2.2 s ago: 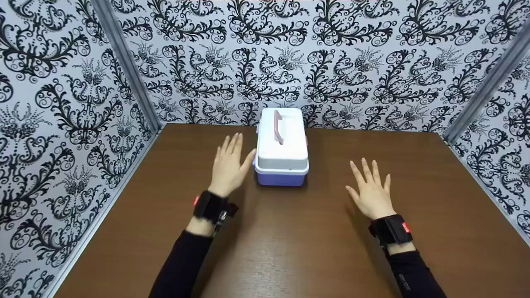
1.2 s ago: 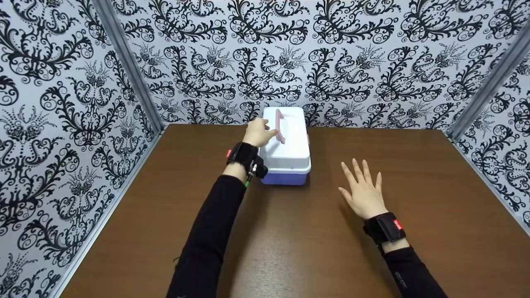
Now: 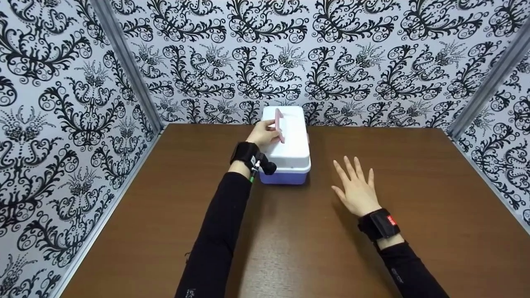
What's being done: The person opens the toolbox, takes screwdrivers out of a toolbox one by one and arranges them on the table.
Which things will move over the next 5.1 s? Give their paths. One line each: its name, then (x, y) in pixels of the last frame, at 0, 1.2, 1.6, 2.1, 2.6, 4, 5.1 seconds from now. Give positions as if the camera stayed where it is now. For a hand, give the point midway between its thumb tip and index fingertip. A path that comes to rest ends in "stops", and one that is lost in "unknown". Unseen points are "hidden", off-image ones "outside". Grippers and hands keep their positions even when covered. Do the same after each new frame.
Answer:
white and purple toolbox with pink handle: (285, 147) (284, 161) (284, 169) (284, 178) stops
left hand: (282, 129) (280, 143) (280, 149) (280, 160) stops
right hand: (335, 176) (329, 179) (328, 180) (326, 179) (323, 171) (311, 177) (320, 172)

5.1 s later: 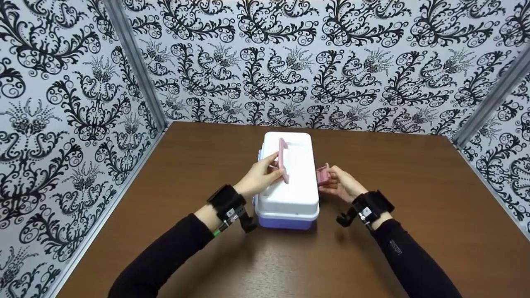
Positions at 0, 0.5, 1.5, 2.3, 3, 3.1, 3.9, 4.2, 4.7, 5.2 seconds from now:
white and purple toolbox with pink handle: (287, 182) (287, 182) (286, 182) (286, 182) (286, 179) (285, 178) (283, 176) (281, 175) (277, 175) (270, 174)
left hand: (285, 163) (286, 163) (285, 163) (285, 163) (270, 158) (266, 157) (253, 156) (245, 155) (228, 155) (218, 158)
right hand: (324, 176) (328, 180) (314, 178) stops

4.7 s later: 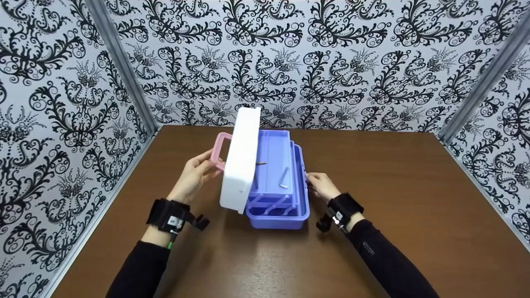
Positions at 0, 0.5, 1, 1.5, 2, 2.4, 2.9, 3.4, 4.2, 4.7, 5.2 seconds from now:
white and purple toolbox with pink handle: (267, 175) (261, 175) (253, 176) (249, 178) stops
left hand: (217, 157) (208, 160) (198, 162) (199, 170) (195, 177) (195, 184) (190, 191) (189, 195) (188, 182) (191, 172) (194, 177)

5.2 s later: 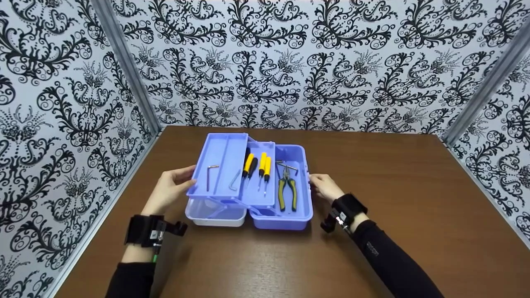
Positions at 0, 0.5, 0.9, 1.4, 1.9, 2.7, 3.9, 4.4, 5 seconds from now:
yellow-handled screwdriver: (263, 169) (263, 169) (263, 169) (263, 169) (263, 169) hidden (267, 155) (278, 153) (303, 151)
right hand: (309, 180) (308, 180) (310, 169) (292, 159) (271, 161) (262, 169) (267, 158) (285, 156) (306, 156)

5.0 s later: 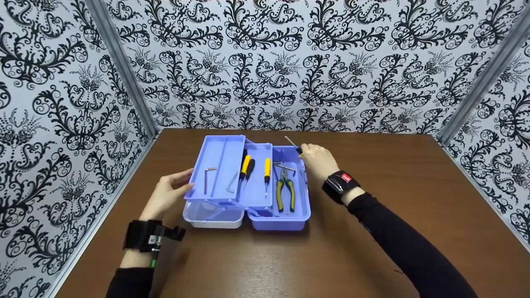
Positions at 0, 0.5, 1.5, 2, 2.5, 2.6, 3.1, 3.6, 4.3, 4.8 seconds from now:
yellow-handled screwdriver: (301, 151) (320, 165) (338, 189) stops
right hand: (303, 157) (320, 164) (340, 188) (338, 190) (338, 189) (340, 187) (343, 175) (328, 160) (294, 166) (271, 169)

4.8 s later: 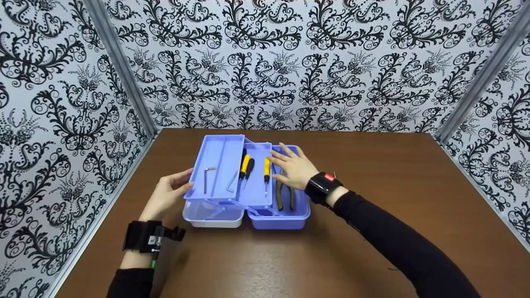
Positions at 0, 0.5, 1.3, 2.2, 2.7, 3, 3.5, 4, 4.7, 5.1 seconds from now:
yellow-handled screwdriver: (267, 172) hidden hidden (255, 173) (262, 167) (270, 164) (291, 158) (315, 158) (342, 177) (347, 190)
right hand: (270, 169) (260, 170) (264, 175) (261, 170) (268, 167) (275, 166) (294, 164) (317, 162) (344, 180) (348, 191)

